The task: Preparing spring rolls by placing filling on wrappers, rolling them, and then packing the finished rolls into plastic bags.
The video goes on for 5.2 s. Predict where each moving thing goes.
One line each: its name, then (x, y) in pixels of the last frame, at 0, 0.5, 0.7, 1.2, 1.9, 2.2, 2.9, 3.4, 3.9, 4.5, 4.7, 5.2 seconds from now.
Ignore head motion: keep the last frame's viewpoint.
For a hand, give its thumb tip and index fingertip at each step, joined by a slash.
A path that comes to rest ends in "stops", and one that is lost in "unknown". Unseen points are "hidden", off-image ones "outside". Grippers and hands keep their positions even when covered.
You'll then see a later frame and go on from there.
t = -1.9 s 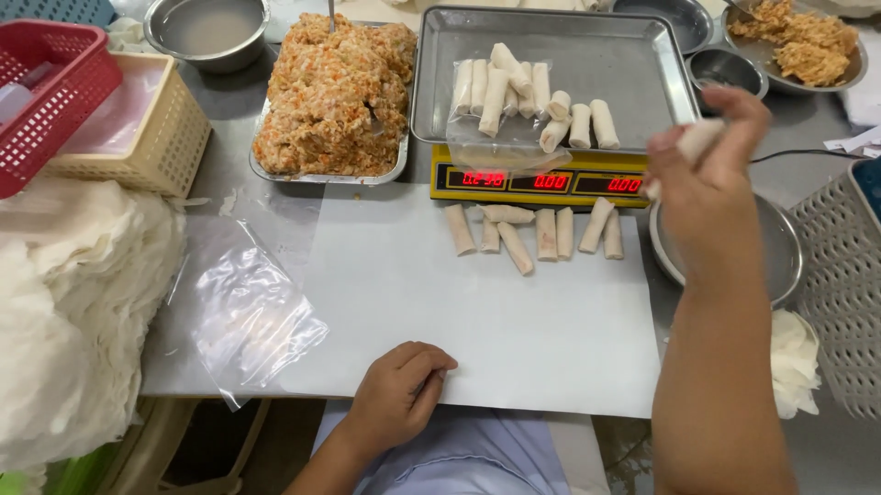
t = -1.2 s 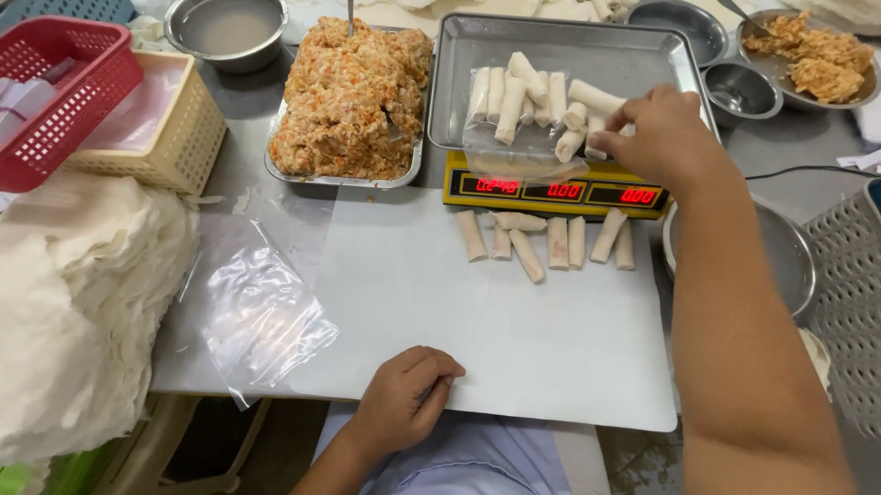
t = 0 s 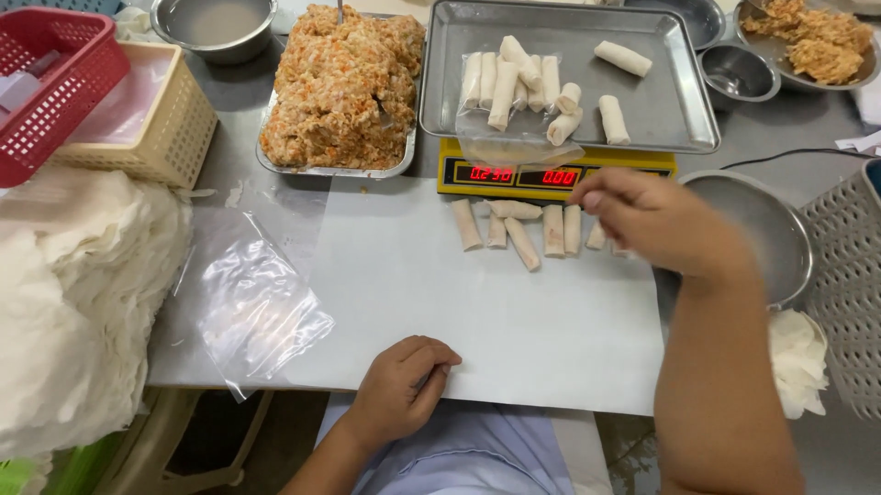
bunch of spring rolls: (535, 96) (535, 96) (535, 96) (535, 96) (535, 96) (535, 96) (535, 96) (535, 96) (548, 82) (597, 114) (590, 241) (560, 338)
spring roll: (632, 161) (547, 218) (550, 226) (557, 247) stops
spring roll: (614, 120) (614, 120) (614, 120) (614, 120) (677, 61) (583, 216) stops
spring roll: (553, 230) (557, 219) (558, 215) (633, 102) (589, 105) (589, 105) (591, 105) (603, 84) hidden hidden hidden hidden
left hand: (439, 366)/(455, 362) (436, 366)/(455, 362) (436, 367)/(455, 363) (437, 367)/(453, 363) (436, 366)/(452, 363) (438, 366)/(455, 362) (490, 252)/(496, 216) (470, 91)/(498, 78) (524, 93)/(519, 66) (599, 148)/(615, 110) (569, 286)/(607, 259) (463, 71)/(462, 73)
right hand: (600, 191)/(578, 202) (550, 230)/(568, 209) (560, 227)/(567, 214) (635, 98)/(633, 104) (677, 104)/(689, 83) (597, 204)/(597, 200) (600, 99)/(611, 66) (612, 95)/(614, 54) (539, 93)/(575, 73) (622, 125)/(612, 114) (589, 247)/(599, 213) (549, 351)/(557, 314)

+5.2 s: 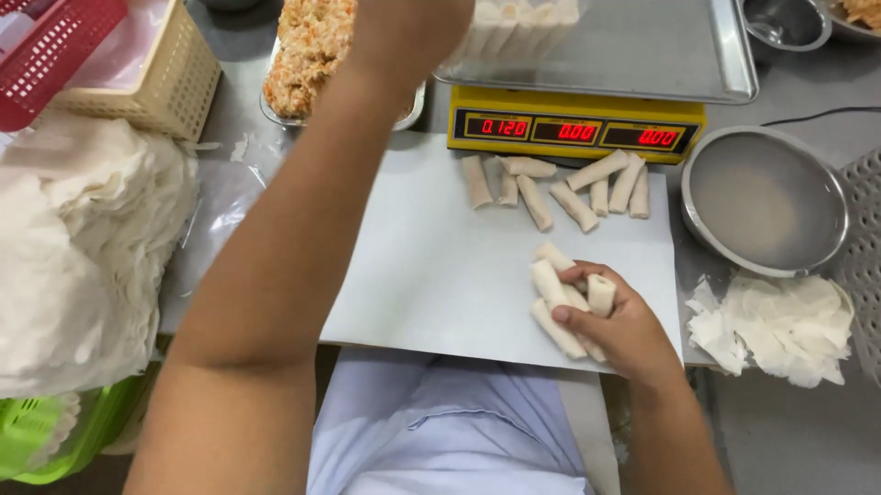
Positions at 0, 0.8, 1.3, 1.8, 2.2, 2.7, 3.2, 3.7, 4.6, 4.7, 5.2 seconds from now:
clear plastic bag of spring rolls: (509, 28) (384, 243) (366, 236) stops
bunch of spring rolls: (570, 302) (539, 301) (535, 311) (509, 314) (512, 313) (505, 319) (502, 320) (501, 321) (520, 317) (524, 319) (534, 312)
left hand: (476, 8)/(476, 11) (377, 251)/(400, 225) (490, 283)/(505, 278) (490, 310)/(495, 297) (475, 295)/(480, 292) (461, 311)/(473, 304) (506, 349)/(486, 298) (520, 342)/(500, 289) (545, 352)/(522, 287) (548, 351)/(523, 286) (559, 347)/(539, 284)
right hand: (558, 317)/(568, 280) (569, 291)/(569, 270) (593, 310)/(600, 291) (503, 336)/(512, 309) (534, 343)/(543, 333) (504, 353)/(502, 335) (512, 323)/(521, 305) (554, 344)/(550, 322) (621, 353)/(632, 338) (585, 345)/(594, 337) (614, 302)/(624, 286)

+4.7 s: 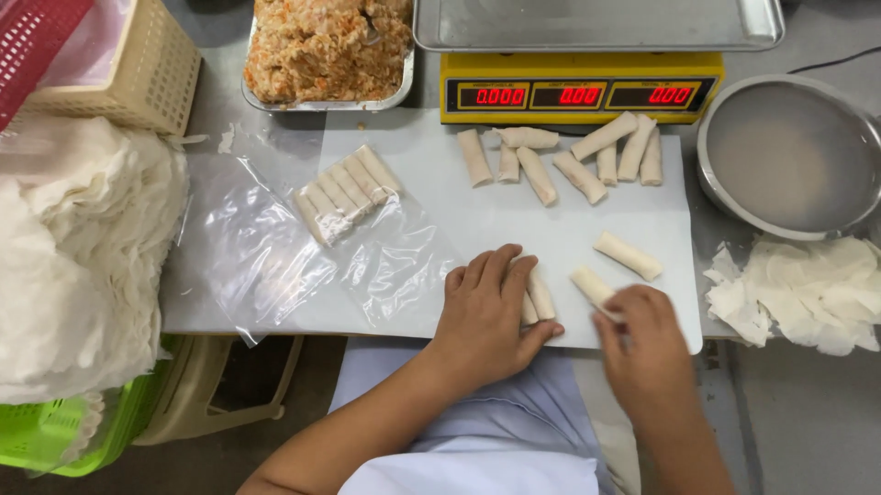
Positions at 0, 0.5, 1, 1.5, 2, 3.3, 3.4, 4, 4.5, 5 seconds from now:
clear plastic bag of spring rolls: (363, 217) (363, 217) (363, 217) (363, 217) (363, 217) (363, 217) (363, 217) (392, 200) (381, 196) (373, 195)
bunch of spring rolls: (531, 296) (543, 287) (549, 280) (527, 289) (525, 286) (564, 286) (560, 286) (543, 274) (545, 272) (475, 291)
left hand: (559, 327)/(530, 260) (571, 321)/(548, 256) (570, 313)/(547, 245) (478, 340)/(478, 286) (495, 330)/(481, 294) (555, 251)/(551, 202) (554, 254)/(545, 200) (419, 209)/(408, 165) (426, 263)/(442, 258) (422, 265)/(437, 251)
right hand: (600, 318)/(608, 308) (630, 271)/(640, 253) (575, 288)/(581, 275) (583, 286)/(589, 271) (578, 275)/(566, 258) (535, 342)/(559, 250) (533, 341)/(551, 250) (523, 320)/(559, 239) (521, 320)/(554, 236) (475, 347)/(470, 269)

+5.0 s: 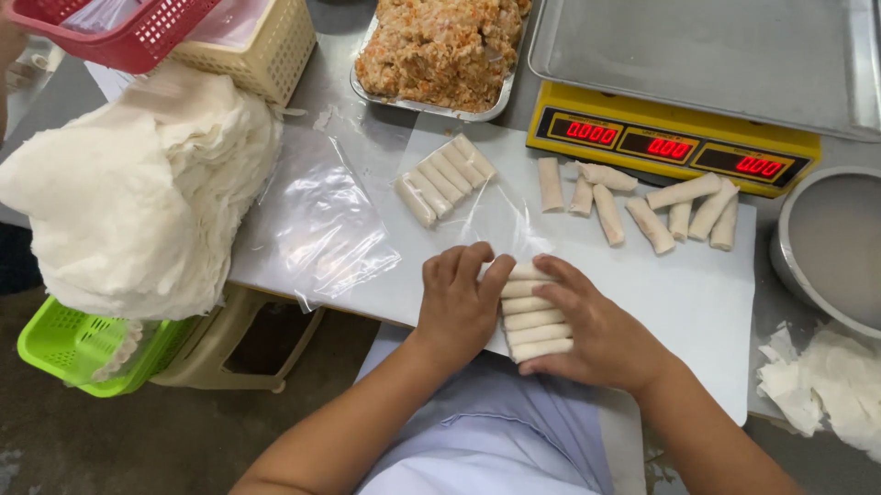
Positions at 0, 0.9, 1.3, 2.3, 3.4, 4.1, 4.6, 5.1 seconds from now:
clear plastic bag of spring rolls: (460, 201) (457, 203) (464, 215) (475, 229) (467, 237) (471, 237) (485, 239) (485, 248)
bunch of spring rolls: (534, 312) (519, 262) (504, 266) (502, 253) (485, 267) (492, 264) (498, 264) (500, 270)
left hand: (490, 276)/(510, 266) (487, 296)/(481, 274) (472, 306)/(482, 293) (505, 308)/(511, 286) (457, 334)/(465, 321) (502, 283)/(493, 262) (502, 308)/(504, 303) (473, 267)/(478, 261)
right hand: (521, 366)/(536, 289) (488, 288)/(495, 236) (501, 310)/(542, 280) (562, 306)/(567, 315) (485, 315)/(499, 264) (538, 308)/(546, 269) (556, 305)/(562, 265) (508, 308)/(555, 251)

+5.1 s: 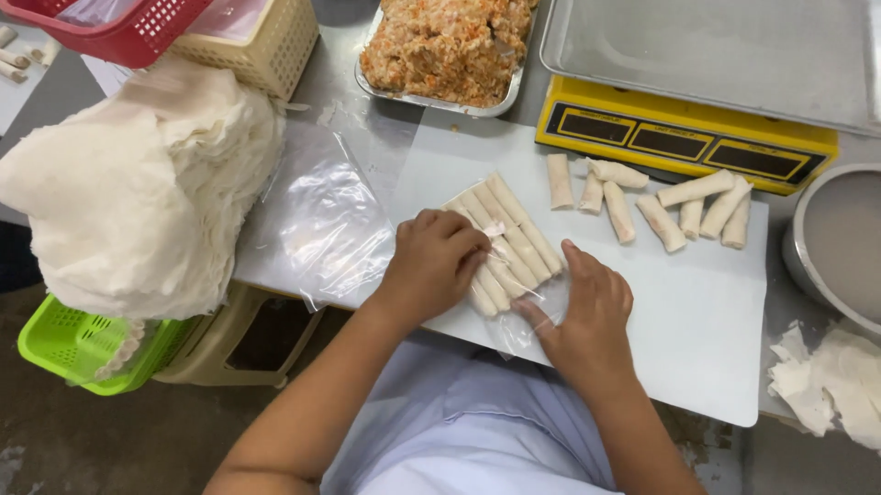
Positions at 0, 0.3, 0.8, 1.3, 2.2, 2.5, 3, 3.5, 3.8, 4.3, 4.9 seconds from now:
left hand: (483, 266)/(487, 260) (493, 239)/(485, 237) (523, 338)/(523, 330) (469, 263)/(457, 239) (470, 207)/(464, 188) (463, 217)/(455, 201) (476, 217)/(460, 196) (518, 272)/(531, 229) (480, 230)/(492, 195) (492, 252)/(501, 209) (504, 321)/(509, 284)
right hand: (517, 308)/(566, 250) (524, 312)/(564, 266) (513, 310)/(501, 283) (526, 303)/(493, 276) (535, 302)/(562, 314) (542, 303)/(500, 266) (518, 280)/(491, 263) (560, 311)/(593, 286) (522, 297)/(548, 254) (514, 286)/(530, 243) (582, 294)/(588, 289)

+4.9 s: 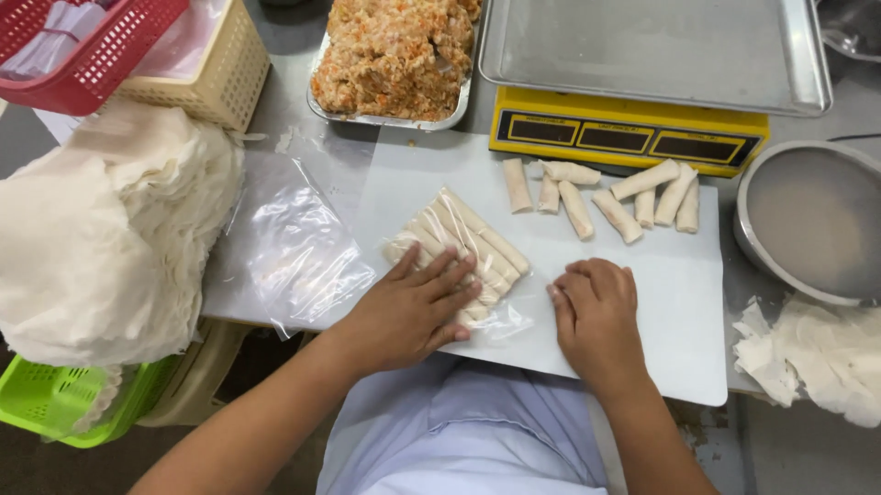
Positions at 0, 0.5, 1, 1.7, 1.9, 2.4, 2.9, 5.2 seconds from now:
clear plastic bag of spring rolls: (457, 261) (456, 253) (457, 261) (546, 273) (614, 320) (676, 336) (761, 336) outside
bunch of spring rolls: (479, 281) (478, 273) (476, 279) hidden hidden hidden (782, 372) hidden
left hand: (471, 328)/(476, 290) (521, 362)/(536, 270) (530, 395)/(501, 343) (499, 302)/(504, 320) (563, 285)/(581, 291) (670, 319)/(674, 268) (673, 340)/(684, 316) (334, 302)/(333, 289)
right hand: (549, 293)/(555, 287) (560, 292)/(563, 291) (548, 286)/(553, 263) (603, 266)/(577, 245) (682, 317)/(669, 267) (739, 335)/(738, 328) (858, 286)/(827, 274) outside

